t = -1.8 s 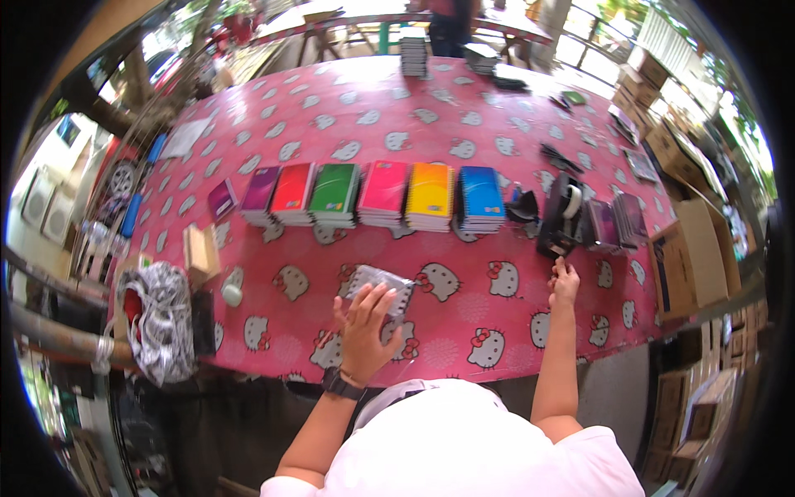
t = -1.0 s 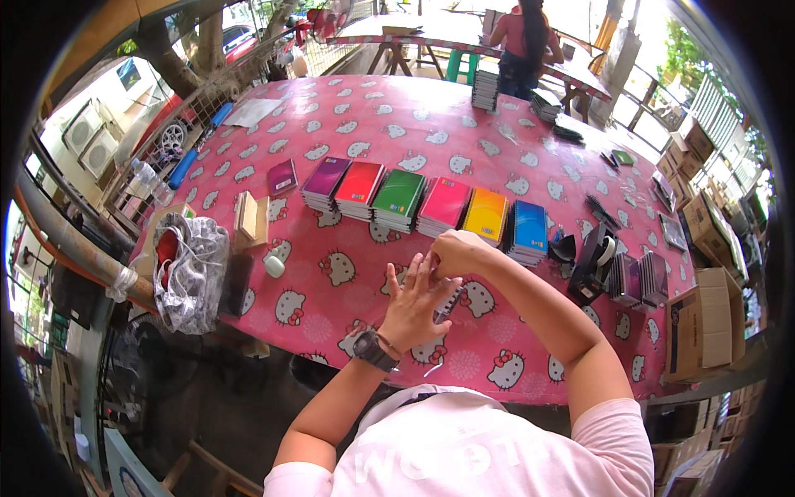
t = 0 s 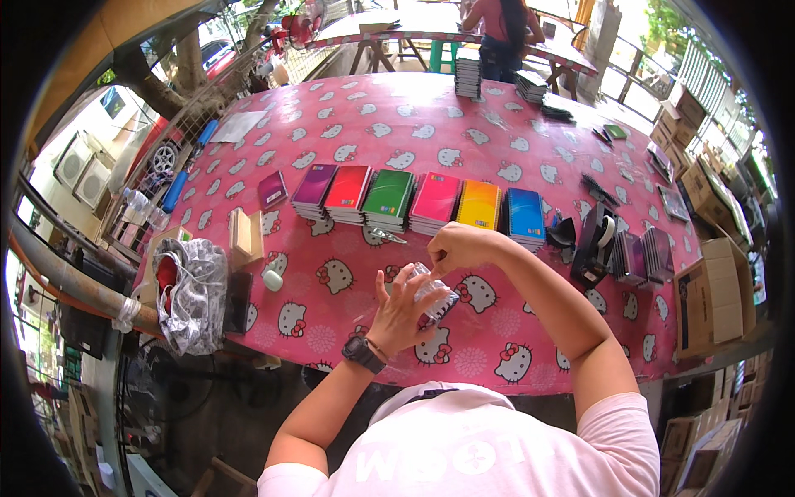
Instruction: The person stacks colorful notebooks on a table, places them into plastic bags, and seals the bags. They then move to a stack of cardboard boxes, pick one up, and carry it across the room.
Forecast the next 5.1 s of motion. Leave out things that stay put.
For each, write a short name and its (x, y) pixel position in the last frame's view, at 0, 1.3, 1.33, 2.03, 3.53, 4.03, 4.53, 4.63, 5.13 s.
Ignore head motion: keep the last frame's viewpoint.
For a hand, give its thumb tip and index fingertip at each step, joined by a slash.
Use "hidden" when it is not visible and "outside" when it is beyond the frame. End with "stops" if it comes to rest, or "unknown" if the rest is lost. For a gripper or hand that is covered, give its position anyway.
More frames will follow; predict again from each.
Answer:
plastic-wrapped notebook pack: (434, 298) (516, 283) (546, 276) (637, 249) stops
purple spiral notebook: (313, 185) (313, 185) (313, 185) (313, 185) (321, 182) (324, 182) (343, 257) (375, 282) (389, 294)
left hand: (429, 328)/(446, 293) (462, 294)/(448, 268) (459, 301)/(446, 274) (434, 327)/(424, 295) (398, 293)/(400, 287) (399, 296)/(401, 291) (356, 266)/(357, 260) (380, 288)/(382, 278) (389, 296)/(389, 287)
right hand: (434, 278)/(442, 265) (527, 289)/(553, 269) (554, 281)/(577, 267) (578, 258)/(579, 244) (302, 206)/(298, 195) (303, 202)/(300, 193) (371, 212)/(376, 208) (372, 185)/(383, 176) (363, 167)/(371, 147)

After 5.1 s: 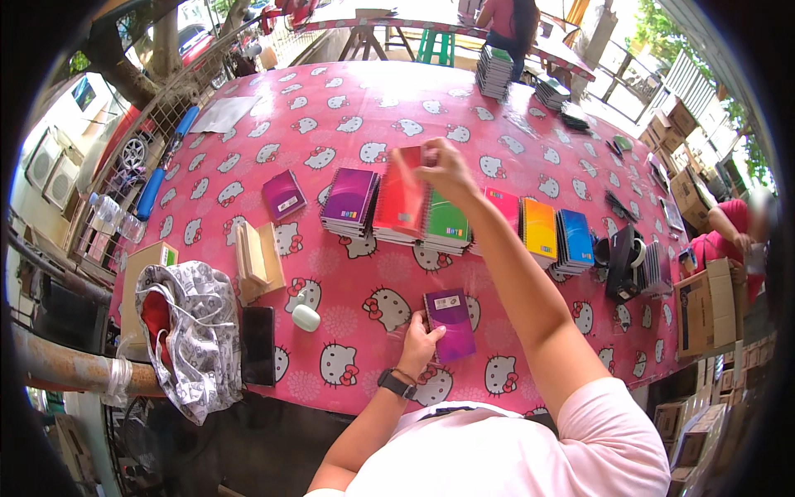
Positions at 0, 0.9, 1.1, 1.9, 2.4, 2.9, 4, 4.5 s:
red spiral notebook: (404, 184) (449, 324) (453, 328) hidden hidden hidden hidden hidden
green spiral notebook: (447, 217) (442, 209) (444, 209) (451, 322) (452, 325) (447, 322) (431, 308) (433, 302)
pink spiral notebook: (503, 209) (503, 209) (503, 209) (493, 214) (499, 214) (509, 302) hidden hidden
yellow spiral notebook: (539, 229) (539, 229) (539, 229) (539, 229) (539, 229) (539, 229) (464, 323) (461, 326)
left hand: (442, 323)/(437, 311) (440, 320)/(433, 307) (444, 321)/(438, 310) (447, 323)/(431, 307) (449, 323)/(435, 308) (446, 321)/(431, 306) (432, 309)/(437, 303) (445, 324)/(436, 305)
right hand: (421, 176)/(428, 152) (455, 201)/(475, 180) (455, 199)/(475, 178) (484, 220)/(495, 203) (483, 238)/(478, 220) (504, 272)/(495, 262) (491, 303)/(483, 297) (577, 246)/(591, 247)

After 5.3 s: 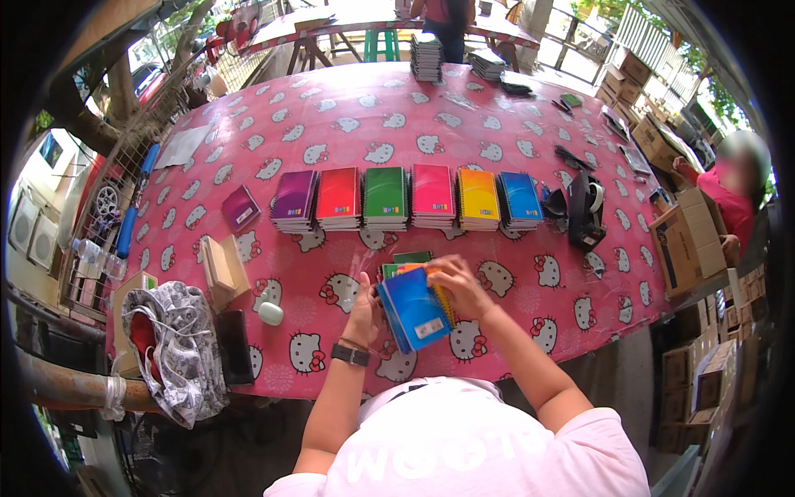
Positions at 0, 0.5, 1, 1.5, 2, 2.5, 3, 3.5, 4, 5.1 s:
yellow spiral notebook: (440, 296) (425, 269) hidden hidden hidden hidden hidden hidden hidden hidden
stack of assorted notebooks: hidden hidden (421, 273) (452, 306) (459, 299) (460, 306) (461, 302) (454, 289) (445, 280) (465, 270)
clear plastic wrapper: hidden hidden hidden hidden hidden hidden hidden (488, 279) (479, 284) (480, 251)
left hand: (380, 279)/(392, 282) (424, 307)/(393, 276) (416, 313)/(407, 268) (449, 329)/(443, 282) (456, 326)/(447, 277) (459, 330)/(446, 286) (460, 324)/(444, 285) (461, 285)/(452, 285) (437, 293)/(413, 266) (473, 300)/(433, 258)
right hand: (443, 276)/(437, 272) (432, 280)/(444, 258) (445, 307)/(454, 250) (452, 339)/(472, 276) (494, 324)/(487, 264) (458, 330)/(468, 287) (467, 322)/(474, 284) (512, 296)/(516, 293) (498, 296)/(505, 281) (494, 224)/(494, 217)

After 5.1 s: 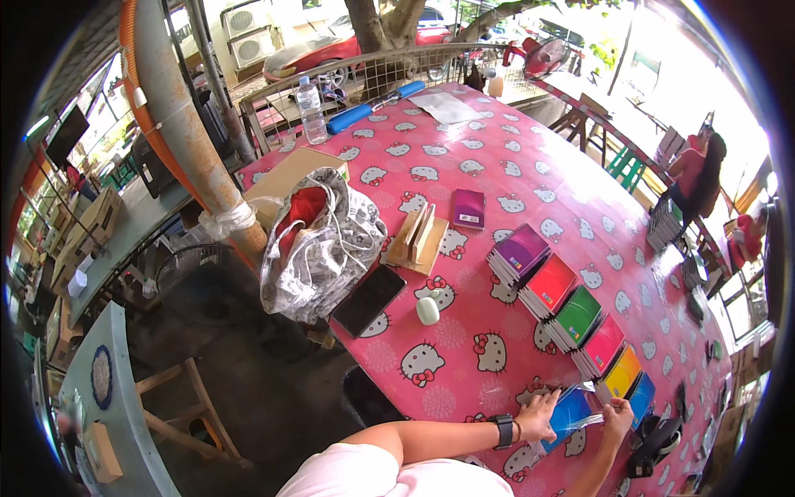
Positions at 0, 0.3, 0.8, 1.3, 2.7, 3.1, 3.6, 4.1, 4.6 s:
stack of assorted notebooks: (566, 415) (563, 417) (560, 406) (554, 407) (546, 413) stops
clear plastic wrapper: (581, 410) (579, 405) (574, 397) (563, 399) (553, 407) (560, 404) (556, 411) stops
left hand: (549, 439)/(556, 387) (548, 439)/(552, 390) (553, 422)/(543, 381) (539, 405)/(544, 384) (540, 381)/(547, 365) (574, 352)/(577, 343) (540, 415)/(556, 386) stops
right hand: (608, 401)/(612, 397) (627, 404)/(635, 397) (563, 420)/(574, 407) (549, 415)/(574, 395) (549, 394)/(549, 397) (553, 401)/(555, 403) (542, 436)/(562, 402) (525, 431)/(569, 387) (519, 448)/(553, 416)

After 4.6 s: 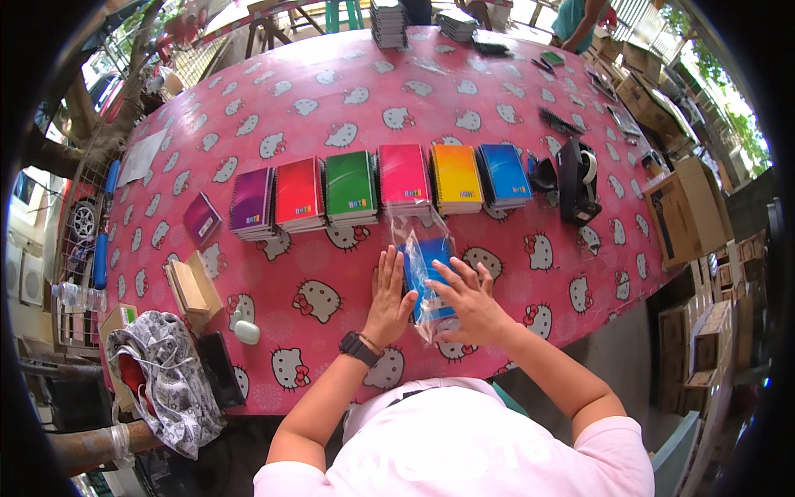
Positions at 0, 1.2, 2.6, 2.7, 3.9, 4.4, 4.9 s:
stack of assorted notebooks: (430, 281) (432, 276) (424, 272) (425, 272) (424, 278) (417, 292) (416, 296)
clear plastic wrapper: (427, 273) (430, 265) (424, 269) (425, 269) (423, 268) (418, 282) (416, 285)
left hand: (418, 291)/(401, 252) (418, 283)/(410, 244) (427, 285)/(424, 243) (428, 284)/(426, 242) (430, 316)/(407, 264) (431, 324)/(388, 269) (398, 338)/(394, 299)
right hand: (441, 329)/(434, 279) (425, 305)/(423, 248) (593, 207)/(601, 204) (589, 212)/(597, 209) (438, 311)/(443, 248) (423, 326)/(435, 259) (445, 342)/(440, 311)

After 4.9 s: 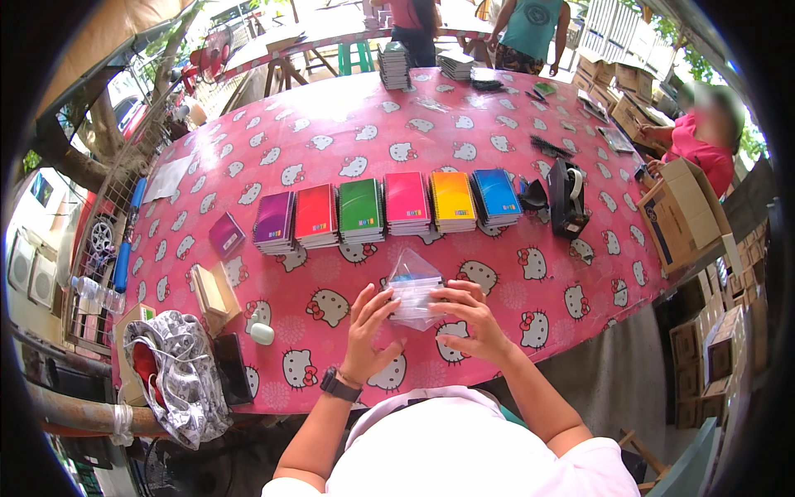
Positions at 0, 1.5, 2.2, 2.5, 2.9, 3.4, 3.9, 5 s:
clear plastic wrapper: (414, 288) (416, 290) (418, 286) (414, 290) (414, 288) (413, 297) (409, 299) (404, 303)
left hand: (399, 339)/(395, 300) (404, 339)/(427, 302) (399, 344)/(423, 297) (400, 324)/(401, 296) (420, 323)/(397, 272) (414, 327)/(406, 273) (407, 306)/(403, 286) (432, 339)/(418, 298)
right hand: (442, 341)/(435, 311) (547, 227)/(547, 233) (446, 290)/(464, 270) (444, 327)/(443, 301) (433, 271)/(435, 259) (424, 323)/(412, 274) (417, 313)/(419, 298) (572, 208)/(574, 215)

